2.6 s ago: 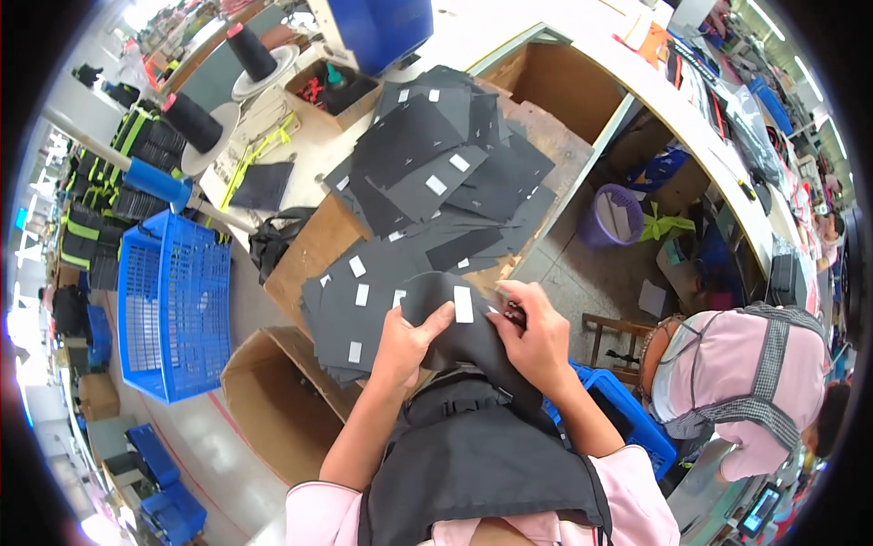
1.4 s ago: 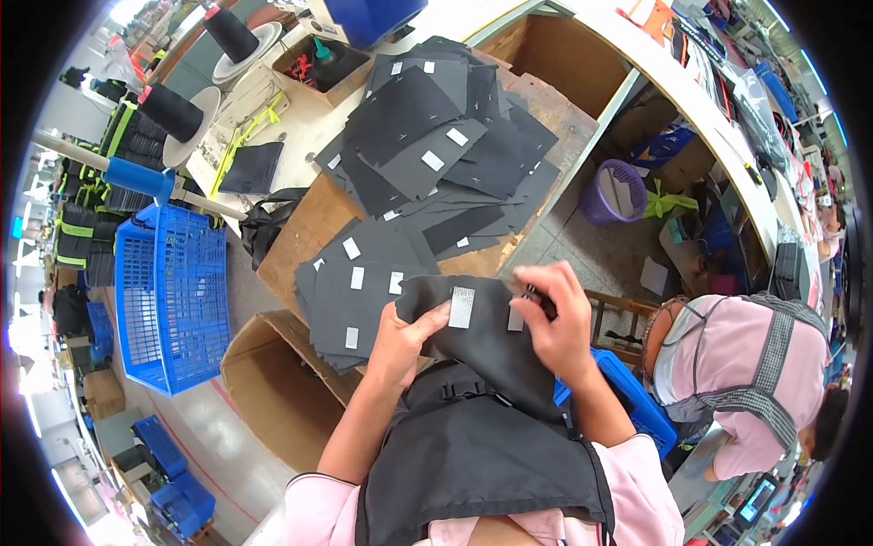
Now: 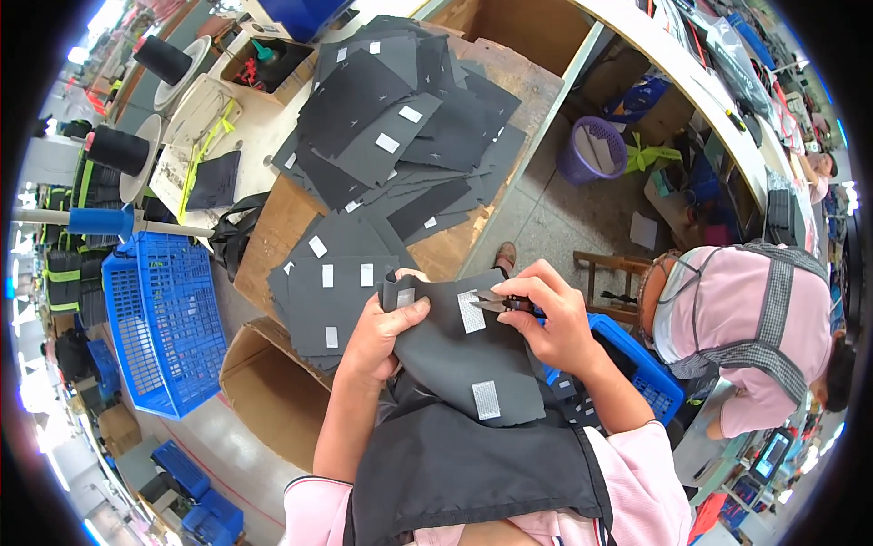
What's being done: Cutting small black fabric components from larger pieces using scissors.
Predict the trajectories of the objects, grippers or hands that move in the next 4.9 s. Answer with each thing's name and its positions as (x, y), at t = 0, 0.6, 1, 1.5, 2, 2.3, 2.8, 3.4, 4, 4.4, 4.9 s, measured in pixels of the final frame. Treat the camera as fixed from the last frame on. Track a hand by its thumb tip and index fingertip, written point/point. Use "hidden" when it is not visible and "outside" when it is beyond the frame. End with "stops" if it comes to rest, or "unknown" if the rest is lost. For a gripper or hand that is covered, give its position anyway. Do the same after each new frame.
black thread snips with orange cord: (505, 304) (494, 296) (526, 289) (524, 248) (490, 274) (466, 305) (485, 298) (492, 290) (494, 272) (481, 312) (465, 314)
black fabric panel with white patches: (464, 348) (462, 348) (426, 261) (436, 259) (426, 328) (427, 335) (431, 335) (427, 337) (440, 336) (433, 331) (432, 334)
left hand: (430, 303)/(423, 286) (427, 298)/(420, 276) (371, 263)/(364, 246) (369, 309)/(324, 275) (428, 295)/(426, 282) (440, 305)/(431, 289) (441, 307)/(433, 292) (439, 311)/(430, 298) (436, 309)/(438, 291) (429, 294)/(435, 299) (437, 299)/(435, 316)
right hand: (504, 315)/(504, 289) (505, 307)/(502, 287) (502, 297)/(496, 281) (495, 255)/(509, 242) (475, 285)/(485, 252) (466, 318)/(464, 288) (468, 308)/(474, 286) (478, 293)/(479, 270) (468, 295)/(471, 298) (480, 322)/(480, 297) (485, 323)/(473, 303)

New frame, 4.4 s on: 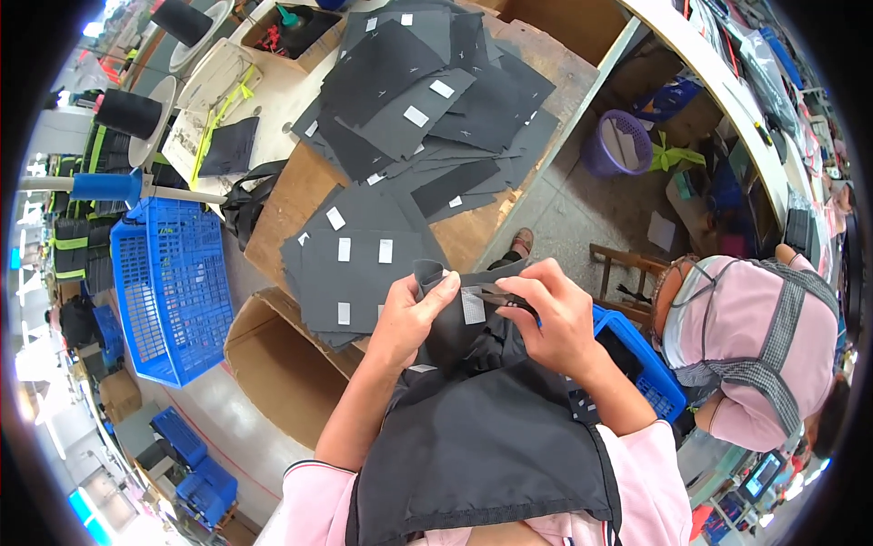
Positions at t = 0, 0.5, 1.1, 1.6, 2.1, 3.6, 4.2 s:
black thread snips with orange cord: (507, 300) (492, 301) (516, 280) (477, 118) (514, 114) (533, 263) (526, 258)
black fabric panel with white patches: (457, 317) (456, 319) (440, 315) (362, 261) stops
black fabric panel with white patches: (415, 113) (415, 113) (415, 113) (415, 113) (467, 121) (472, 310) (474, 317)
left hand: (455, 277)/(460, 283) (463, 283)/(458, 300) (424, 282)/(420, 278) (347, 251)/(310, 225) (372, 210)/(332, 176) (471, 286)/(469, 271) (461, 274)/(462, 276)
right hand: (505, 311)/(509, 284) (511, 312)/(502, 290) (510, 289)/(508, 270) (461, 120)/(465, 126) (489, 120)/(505, 113) (525, 270)/(527, 250) (512, 264)/(523, 243)

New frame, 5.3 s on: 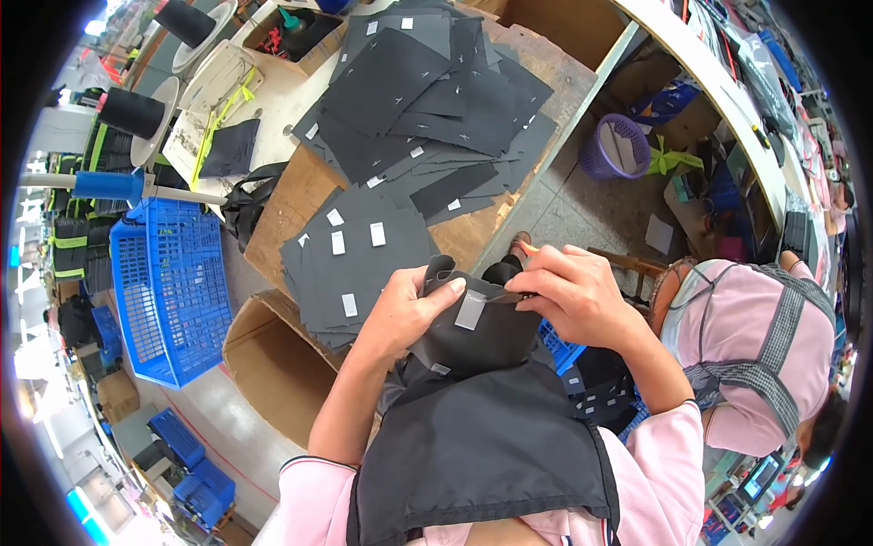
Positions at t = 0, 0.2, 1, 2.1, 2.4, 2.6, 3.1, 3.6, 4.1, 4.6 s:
black thread snips with orange cord: (513, 296) (507, 294) (537, 245) (499, 291) (521, 279) (526, 285) (518, 303) (495, 295) (529, 239) (436, 93)
black fabric panel with white patches: (477, 325) (478, 323) (447, 248) (444, 322) (447, 322) (454, 323) (453, 319) (457, 321) (405, 291) (375, 280)
left hand: (466, 283)/(463, 293) (462, 282)/(461, 289) (366, 268)/(335, 244) (455, 292)/(460, 277) (455, 295)/(460, 281) (453, 295)/(456, 281) (452, 284)/(450, 273) (460, 289)/(452, 260) (392, 254)/(377, 232) (349, 266)/(313, 237)
right hand: (526, 306)/(519, 286) (525, 307)/(514, 287) (507, 247)/(509, 245) (500, 301)/(501, 281) (509, 285)/(514, 259) (513, 301)/(514, 281) (506, 306)/(518, 282) (499, 306)/(502, 288) (520, 249)/(527, 229) (415, 91)/(425, 99)

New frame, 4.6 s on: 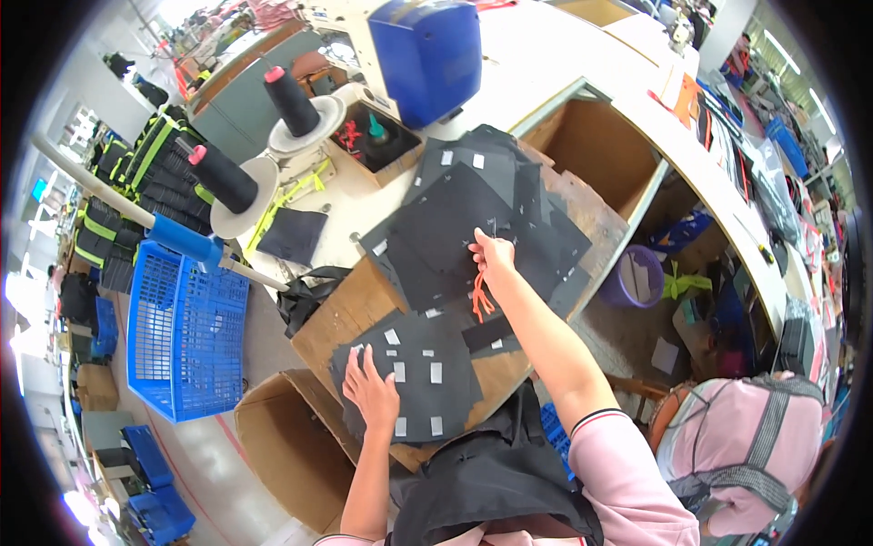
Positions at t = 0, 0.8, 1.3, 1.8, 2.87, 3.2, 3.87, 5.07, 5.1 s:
black thread snips with orange cord: (491, 236) (561, 389) (570, 413) (559, 427) (580, 392) (494, 404) (510, 420) (517, 426) (519, 426)
black fabric panel with white patches: (450, 222) (522, 415) (552, 467) (578, 478) (459, 466) (366, 484) (424, 484) (481, 432) (481, 431)
left hand: (392, 379)/(366, 349) (504, 384)/(504, 364) (524, 421)/(517, 409) (536, 437)/(533, 425) (495, 416)/(491, 391) (428, 404)/(425, 388) (467, 419)/(455, 385) (445, 386)/(425, 357) (442, 386)/(422, 356)
right hand: (473, 231)/(481, 239) (538, 384)/(542, 361) (556, 414)/(571, 396) (558, 434)/(567, 423) (569, 385)/(575, 382) (480, 414)/(484, 391) (505, 423)/(504, 412) (511, 422)/(496, 418) (508, 421)/(489, 423)

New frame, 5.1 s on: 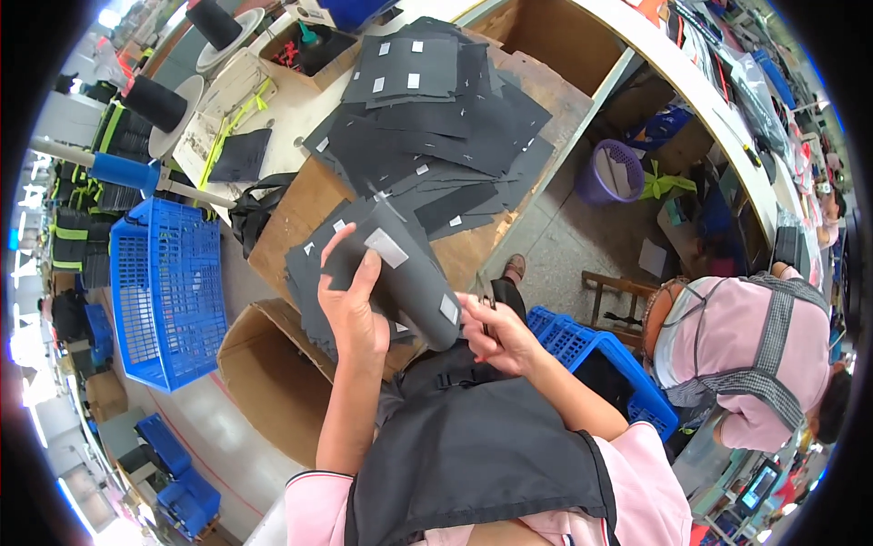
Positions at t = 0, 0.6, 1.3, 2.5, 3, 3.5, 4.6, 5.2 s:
black thread snips with orange cord: (487, 306) (509, 270) (479, 293) (489, 285) (512, 278) (507, 289) (530, 284) (494, 286)
black fabric panel with white patches: (402, 273) (440, 325) (436, 330) (440, 337) (441, 330) (442, 332) (448, 327) (449, 334)
left hand: (379, 252)/(357, 225) (458, 315)/(456, 268) (467, 311)/(452, 273) (478, 320)/(471, 288) (455, 292)/(458, 278) (454, 283)/(463, 279) (448, 290)/(451, 287) (453, 292)/(456, 288)
right hand: (471, 299)/(453, 306) (488, 291)/(474, 264) (481, 296)/(475, 275) (463, 290)/(470, 280) (484, 288)/(489, 278) (478, 287)/(483, 284) (513, 293)/(507, 262) (479, 297)/(489, 272)

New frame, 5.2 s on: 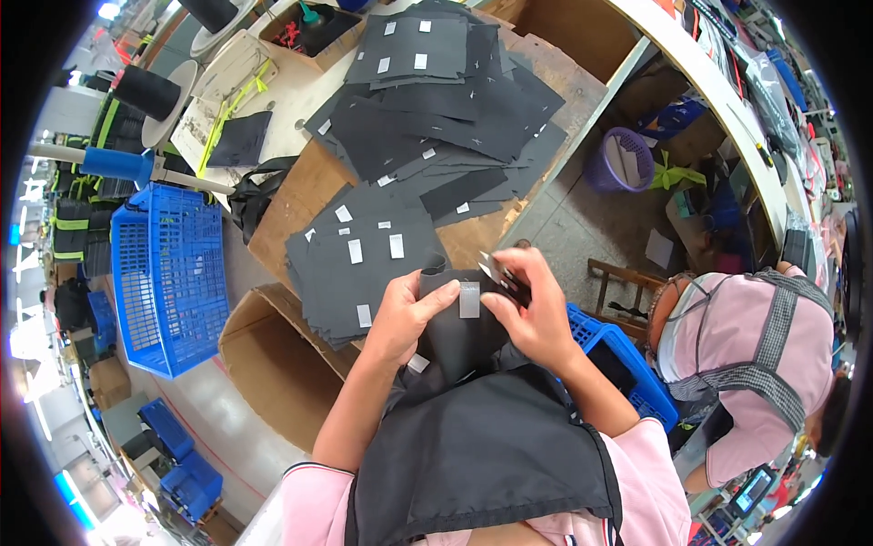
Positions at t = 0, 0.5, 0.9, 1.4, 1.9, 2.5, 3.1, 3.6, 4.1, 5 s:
black thread snips with orange cord: (503, 280) (499, 294) (495, 296) (489, 283) (467, 105) (439, 110) (456, 229) (500, 313) (495, 316) (536, 253)
black fabric panel with white patches: (454, 328) (468, 328) (471, 328) (459, 315) (355, 271) stops
black fabric panel with white patches: (412, 48) (412, 48) (412, 48) (412, 48) (412, 48) (404, 66) (432, 276) (454, 327) (462, 330) (449, 326)
left hand: (460, 285)/(463, 279) (466, 288)/(469, 291) (465, 289)/(469, 293) (449, 278)/(450, 274) (345, 259)/(295, 232) (393, 180)/(383, 169) (451, 270)/(447, 252) (475, 334)/(462, 308) (474, 344)/(472, 319) (447, 335)/(456, 308)
right hand: (487, 291)/(498, 265) (508, 306)/(505, 281) (514, 309)/(508, 287) (503, 294)/(494, 275) (463, 113)/(472, 92) (449, 110)/(446, 107) (460, 237)/(440, 209) (507, 321)/(504, 296) (513, 321)/(506, 305) (520, 257)/(527, 231)

